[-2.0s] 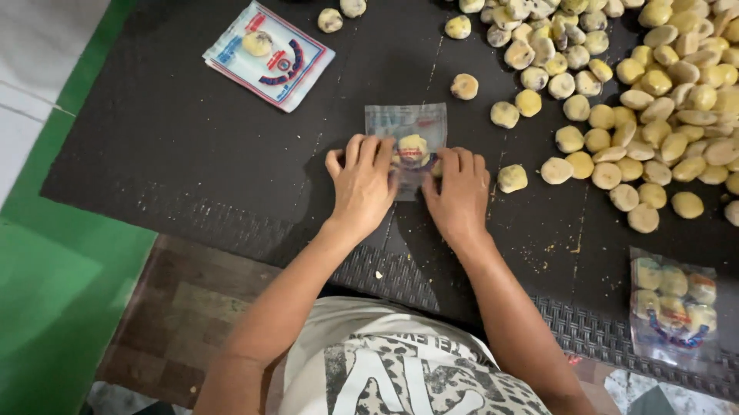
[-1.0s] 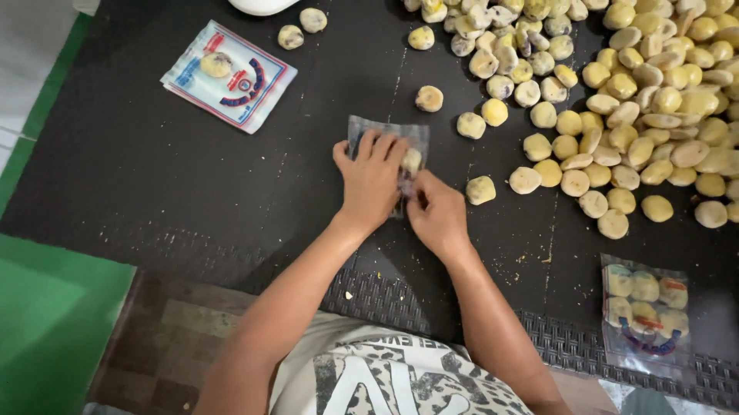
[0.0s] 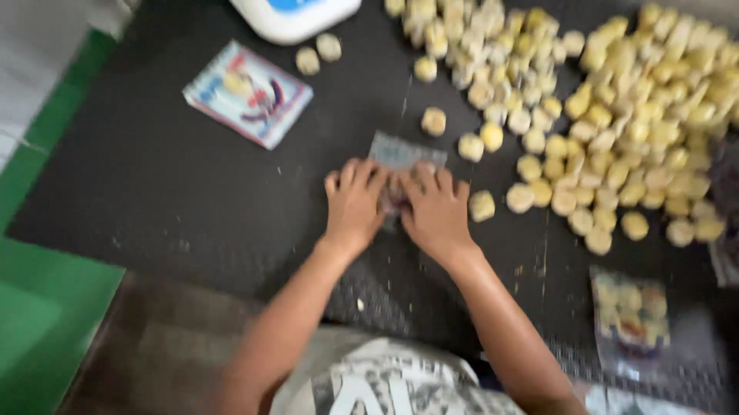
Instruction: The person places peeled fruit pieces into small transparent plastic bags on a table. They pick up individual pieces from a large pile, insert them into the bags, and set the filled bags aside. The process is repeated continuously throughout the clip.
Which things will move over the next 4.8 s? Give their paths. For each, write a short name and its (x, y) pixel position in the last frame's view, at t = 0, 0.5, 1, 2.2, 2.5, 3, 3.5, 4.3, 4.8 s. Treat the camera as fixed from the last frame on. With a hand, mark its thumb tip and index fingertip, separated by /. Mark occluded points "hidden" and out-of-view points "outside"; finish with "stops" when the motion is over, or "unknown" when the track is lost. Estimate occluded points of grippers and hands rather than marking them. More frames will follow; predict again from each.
clear printed plastic bag: (404, 179) (400, 188) (398, 182) (379, 166) (394, 173) (395, 162) (398, 157) (407, 149) (407, 159)
left hand: (381, 208)/(385, 177) (385, 201)/(384, 177) (384, 199)/(381, 174) (366, 206)/(369, 203) (386, 207)/(384, 161) (380, 162)/(386, 146) (385, 147)/(385, 142) (399, 145)/(401, 134) (400, 180)/(400, 147)
right hand: (406, 217)/(403, 176) (478, 84)/(490, 38) (439, 148)/(467, 68) (383, 168)/(387, 151) (404, 198)/(410, 152) (405, 181)/(408, 152) (399, 175)/(409, 146) (419, 190)/(425, 190) (414, 187)/(416, 184)

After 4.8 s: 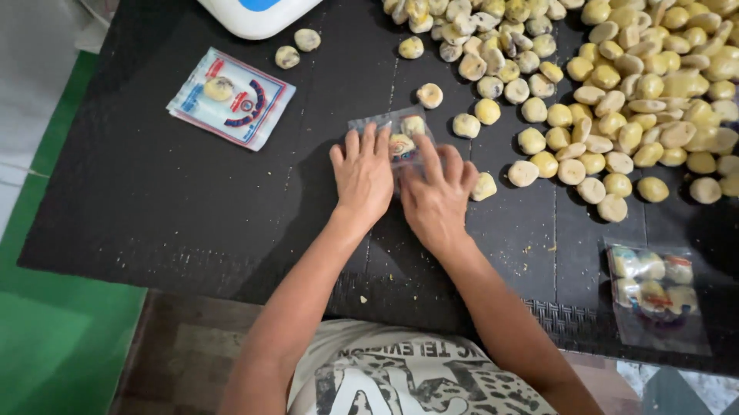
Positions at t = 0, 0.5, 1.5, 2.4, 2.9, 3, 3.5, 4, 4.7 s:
clear printed plastic bag: (393, 144) (377, 150) (372, 123) (371, 136) (365, 130) (367, 130) (366, 122) (393, 120) (394, 119)
yellow round fruit piece: hidden (418, 201) (469, 192) stops
pale round fruit piece: hidden hidden hidden (486, 84) (441, 155) (417, 169) (400, 144) hidden hidden
left hand: (390, 166)/(385, 132) (363, 159)/(364, 136) (387, 151)/(385, 111) (385, 160)/(385, 125) (384, 153)/(382, 124) (387, 152)/(385, 124) (375, 148)/(387, 132) (403, 123)/(419, 106) (403, 126)/(416, 111)
right hand: (401, 173)/(403, 171) (423, 213)/(416, 187) (552, 105)/(532, 109) (488, 93)/(491, 73) (433, 163)/(450, 146) (408, 177)/(430, 164) (395, 163)/(409, 141) (409, 153)/(416, 154) (406, 155)/(415, 145)

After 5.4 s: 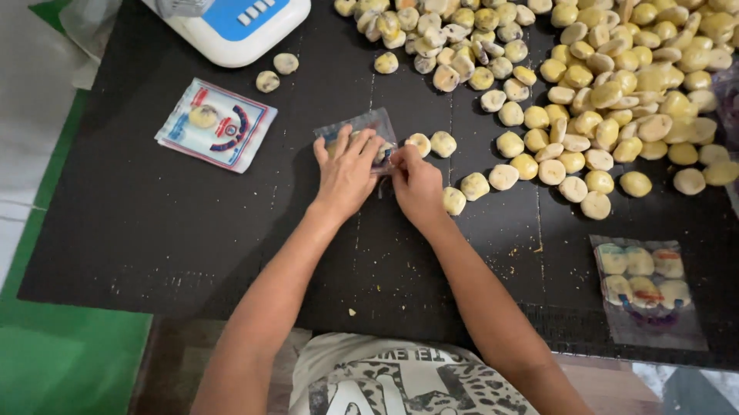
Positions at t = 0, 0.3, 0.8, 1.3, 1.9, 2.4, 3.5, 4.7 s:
clear printed plastic bag: (360, 144) (361, 154) (367, 156) (351, 154) (346, 158) (345, 155) (339, 169) (339, 171)
orange-tinged round fruit piece: (417, 145) (417, 145) (417, 145) (417, 145) (417, 145) (417, 145) (375, 211) (373, 197)
pale round fruit piece: (443, 144) (443, 144) (443, 144) (443, 144) (443, 144) (443, 144) (443, 144) (468, 189)
left hand: (368, 172)/(379, 144) (379, 170)/(380, 138) (350, 170)/(348, 134) (330, 182)/(329, 168) (336, 189)/(333, 162) (330, 194)/(327, 168) (353, 186)/(355, 169) (369, 190)/(369, 172)
right hand: (393, 172)/(393, 163) (389, 183)/(387, 175) (383, 193)/(383, 187) (356, 174)/(338, 137) (370, 175)/(364, 142) (384, 170)/(373, 143) (378, 204)/(379, 188) (458, 201)/(442, 183)

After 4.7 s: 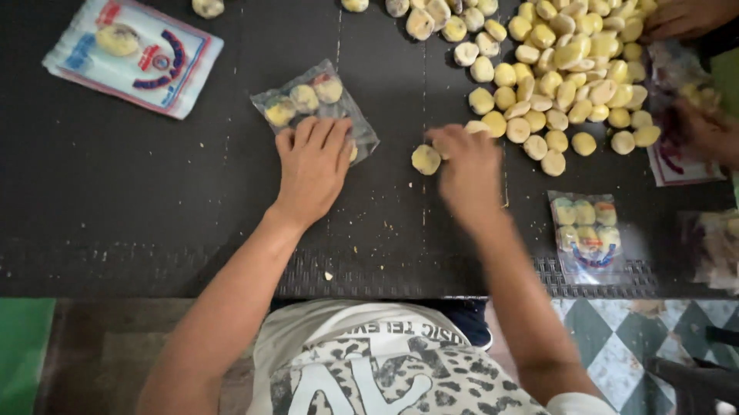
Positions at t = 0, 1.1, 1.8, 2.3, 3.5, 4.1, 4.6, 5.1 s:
clear printed plastic bag: (314, 118) (289, 93) (263, 90) (287, 109) (265, 129) (243, 126) (282, 128) (299, 124)
pale round fruit piece: hidden hidden hidden (354, 86) (339, 148) hidden hidden (328, 127)
left hand: (349, 142)/(349, 121) (344, 151)/(343, 120) (330, 142)/(326, 115) (341, 152)/(337, 126) (321, 153)/(326, 138) (308, 150)/(315, 126) (323, 147)/(326, 120) (276, 162)/(270, 143)
right hand: (439, 156)/(424, 136) (370, 21)/(401, 2) outside (380, 60)/(366, 56) (334, 163)/(350, 138) (340, 148)/(336, 148) (346, 176)/(348, 180) (347, 172)/(347, 167)

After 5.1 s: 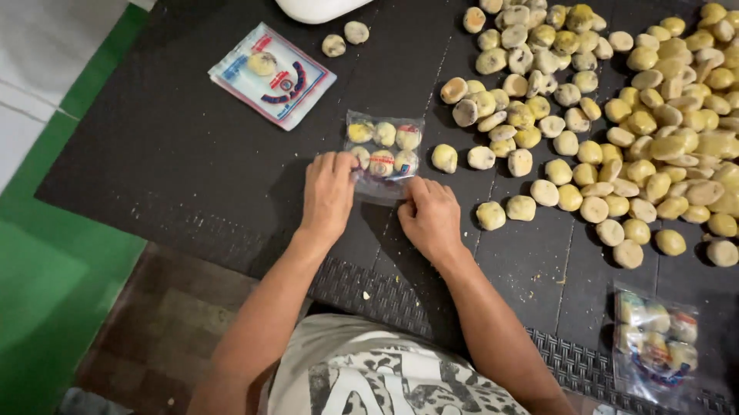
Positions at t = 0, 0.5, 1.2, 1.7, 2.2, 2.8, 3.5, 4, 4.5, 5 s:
clear printed plastic bag: (382, 156) (385, 148) (405, 163) (608, 325) (647, 293) (683, 298) stops
clear printed plastic bag: hidden hidden hidden hidden (273, 74) (282, 77) (365, 143) (391, 162) (395, 161) (401, 154)
yellow round fruit piece: (445, 159) (445, 159) (445, 159) (445, 159) (445, 159) (445, 159) (445, 159) (437, 163) (420, 187) (414, 184)
left hand: (352, 182)/(353, 165) (374, 177)/(380, 171) (369, 199)/(371, 198) (316, 90)/(316, 93) (295, 109)/(299, 106) (295, 97)/(287, 99) (392, 187)/(386, 187) (400, 185)/(401, 180) (408, 195)/(415, 171) (399, 191)/(411, 167)
right hand: (411, 206)/(412, 202) (409, 180)/(406, 172) (391, 191)/(392, 188) (639, 306)/(598, 279) (630, 232)/(606, 240) (452, 297)/(449, 278) (405, 175)/(395, 172) (439, 174)/(440, 148) (415, 203)/(427, 181) (424, 200)/(430, 187)

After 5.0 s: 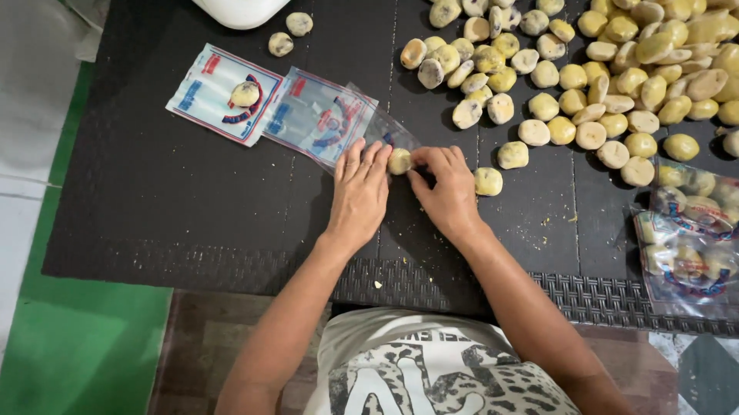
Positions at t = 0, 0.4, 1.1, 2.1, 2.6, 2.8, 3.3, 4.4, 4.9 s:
clear printed plastic bag: (375, 136) (378, 144) (370, 147) (353, 150) (358, 149) (358, 150) (380, 157) (380, 148) (377, 153)
yellow round fruit piece: (398, 161) hidden hidden hidden hidden hidden hidden (354, 164) (351, 136)
yellow round fruit piece: (466, 113) (460, 114) (399, 173) hidden hidden hidden (377, 170) (378, 160) (376, 130)
pale round fruit piece: (500, 108) (500, 108) (500, 108) (409, 173) (403, 166) (402, 173) (400, 169) (404, 158) (402, 135)
left hand: (384, 173)/(389, 146) (384, 175)/(391, 147) (388, 173)/(387, 148) (386, 172)/(388, 152) (386, 175)/(392, 154) (401, 185)/(396, 154) (367, 199)/(377, 161) (354, 182)/(359, 180) (351, 180)/(355, 155)
right hand: (413, 175)/(414, 161) (463, 131)/(465, 107) (396, 187)/(411, 172) (414, 171)/(427, 170) (403, 172)/(412, 160) (405, 175)/(414, 178) (405, 192)/(403, 180) (411, 183)/(407, 175) (407, 183)/(396, 154)

